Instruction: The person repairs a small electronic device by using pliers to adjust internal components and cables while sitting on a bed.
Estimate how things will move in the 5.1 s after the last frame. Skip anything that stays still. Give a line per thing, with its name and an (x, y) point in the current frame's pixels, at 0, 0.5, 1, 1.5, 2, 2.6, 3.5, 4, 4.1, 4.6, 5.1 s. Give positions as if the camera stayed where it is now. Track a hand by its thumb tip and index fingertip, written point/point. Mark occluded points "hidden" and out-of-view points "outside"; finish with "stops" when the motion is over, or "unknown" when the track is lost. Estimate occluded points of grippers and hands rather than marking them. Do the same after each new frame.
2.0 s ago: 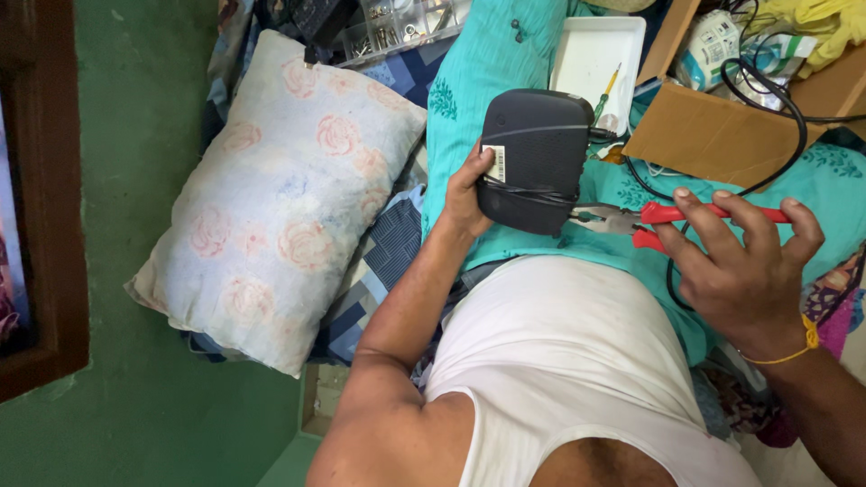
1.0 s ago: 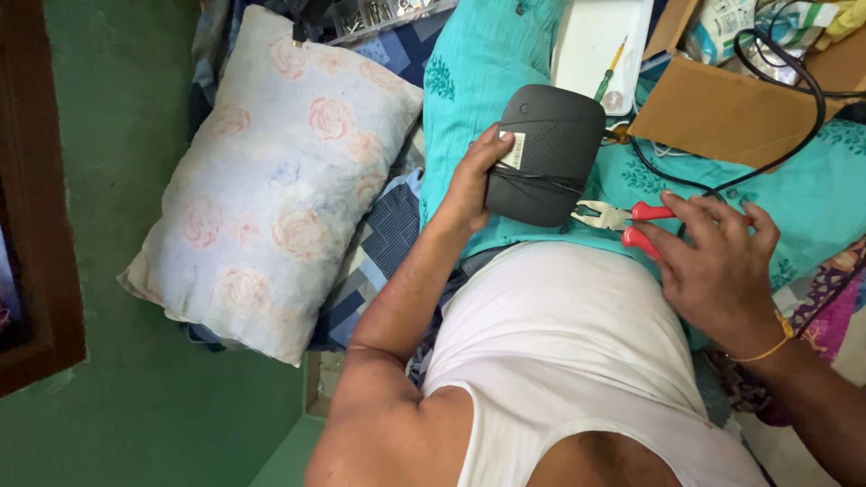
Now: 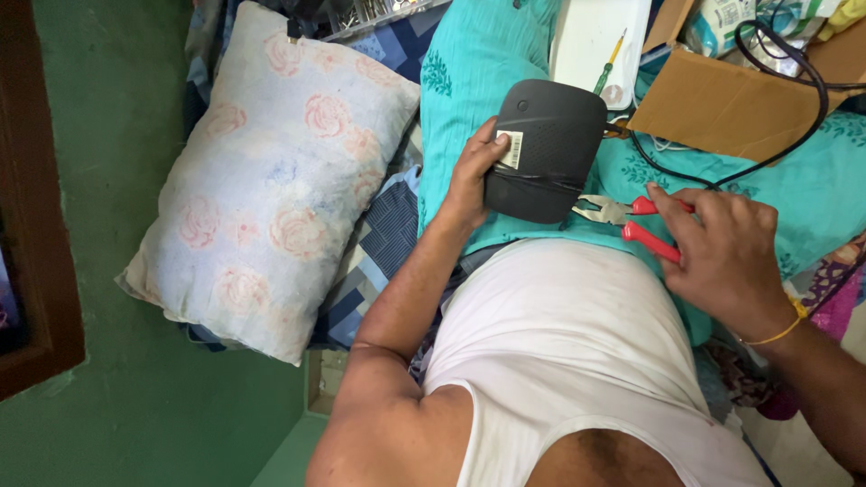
red-handled pliers: (633, 218) (633, 217) (633, 217) (638, 214) (637, 214) (633, 216) (655, 202) (641, 204) (653, 200) (646, 213) (650, 213)
left hand: (504, 138)/(526, 119) (500, 138)/(525, 119) (501, 130)/(524, 109) (494, 129)/(520, 106) (494, 133)/(521, 113) (507, 141)/(546, 135) (521, 199)/(525, 146) (505, 186)/(533, 145) (497, 176)/(524, 141) (525, 196)/(544, 143) (514, 192)/(531, 145)
right hand: (667, 255)/(651, 192) (656, 260)/(648, 198) (663, 247)/(656, 199) (642, 245)/(660, 233) (647, 246)/(664, 233) (620, 241)/(635, 223) (639, 234)/(648, 208) (623, 232)/(636, 209) (660, 222)/(667, 203) (619, 245)/(627, 226) (625, 246)/(637, 227)

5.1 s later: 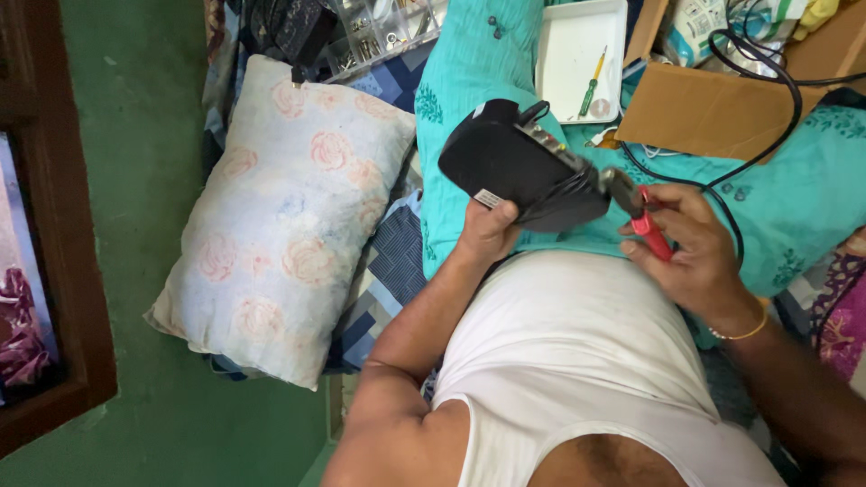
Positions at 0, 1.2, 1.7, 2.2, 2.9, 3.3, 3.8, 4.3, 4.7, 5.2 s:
black set-top box: (522, 165) (503, 156) (529, 133) (527, 150) (559, 186) (574, 188) (565, 177) (537, 157) (561, 176) (596, 194)
red-handled pliers: (640, 214) (624, 216) (629, 203) (627, 214) (718, 174) (707, 188) (707, 190) (699, 196) (643, 163) (660, 178)
black power adapter with thin cord: hidden hidden hidden hidden hidden hidden (494, 119) (430, 119) (454, 146) (510, 149)
left hand: (507, 204)/(521, 157) (461, 174)/(473, 138) (501, 157)/(506, 127) (494, 173)/(502, 140) (515, 185)/(534, 158) (553, 211)/(557, 172) (525, 205)/(554, 179) (525, 191)/(535, 190) (551, 215)/(567, 211) (582, 245)/(582, 213)
right hand: (620, 248)/(628, 228) (620, 252)/(626, 231) (616, 246)/(620, 225) (611, 244)/(617, 227) (686, 219)/(687, 182) (755, 191)/(740, 185) (763, 179)/(741, 172) (761, 177)/(722, 171) (641, 207)/(618, 179) (626, 215)/(623, 180)

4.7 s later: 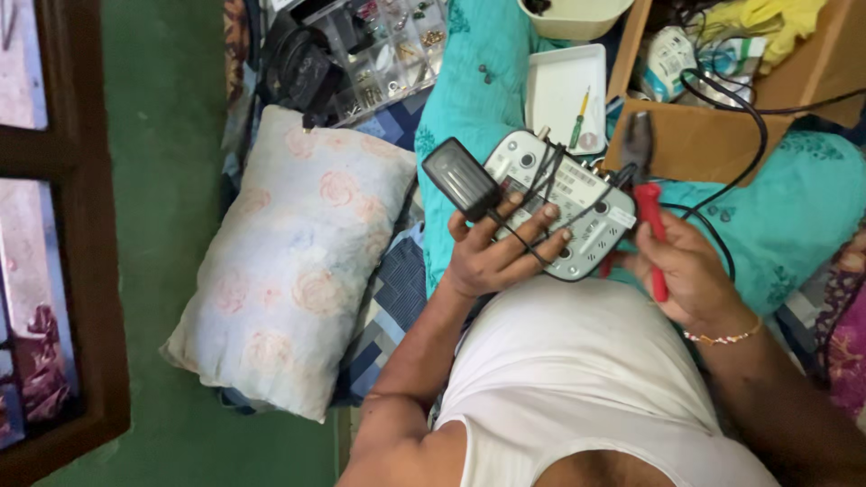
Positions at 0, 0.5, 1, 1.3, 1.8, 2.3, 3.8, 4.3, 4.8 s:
black set-top box: (562, 203) (597, 219) (583, 232) (588, 239) (583, 253) (552, 254) (561, 231) (533, 215) (547, 230)
red-handled pliers: (640, 189) (658, 203) (656, 191) (648, 198) (635, 201) (630, 199) (649, 184) (739, 208) (719, 211)
black power adapter with thin cord: (461, 177) (511, 181) (517, 148) (574, 163) stops
left hand: (553, 238)/(566, 233) (585, 266)/(583, 236) (505, 177)/(465, 159) (612, 262)/(574, 175) (579, 225)/(579, 201) (567, 241)/(553, 199) (545, 237)/(561, 204) (508, 231)/(502, 176) (523, 256)/(510, 195)
right hand: (640, 230)/(618, 205) (628, 238)/(623, 206) (629, 247)/(625, 211) (615, 258)/(616, 209) (603, 262)/(605, 221) (604, 254)/(605, 224) (627, 228)/(628, 190) (798, 219)/(781, 185) (781, 211)/(768, 179)

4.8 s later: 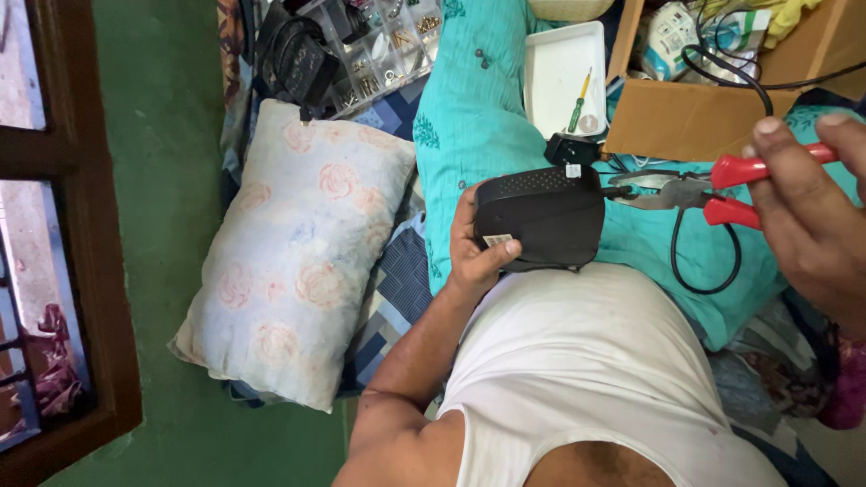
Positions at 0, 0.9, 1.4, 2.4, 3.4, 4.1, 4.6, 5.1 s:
black set-top box: (539, 218) (544, 219) (549, 230) (507, 243) (514, 210) stops
red-handled pliers: (712, 192) (710, 196) (700, 214) (759, 211) (616, 228) (620, 225) (617, 223) (612, 223)
left hand: (515, 245)/(501, 183) (515, 241)/(510, 178) (514, 241)/(530, 200) (474, 235)/(494, 208) (487, 182)/(523, 178) (488, 180)/(523, 175) (488, 177)/(529, 173) (480, 181)/(555, 170)
right hand: (775, 190)/(761, 157) (764, 207)/(749, 174) (759, 232)/(744, 183) (777, 217)/(795, 189) (614, 262)/(630, 214) (619, 259)/(636, 210) (620, 260)/(636, 208) (615, 261)/(627, 211)

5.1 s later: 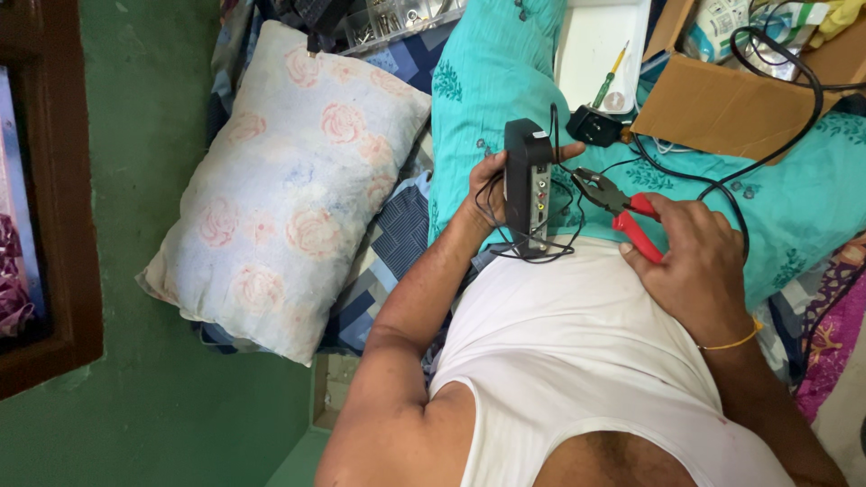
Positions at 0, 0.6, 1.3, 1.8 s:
black set-top box: (528, 187) (528, 190) (510, 176) (601, 36)
red-handled pliers: (628, 210) (613, 211) (617, 183) (613, 191)
left hand: (499, 150)/(575, 150) (501, 157)/(537, 156) (479, 151)/(520, 144) outside
right hand: (624, 249)/(646, 199) (623, 246)/(635, 196) (633, 210)/(635, 190) (638, 223)/(628, 191)

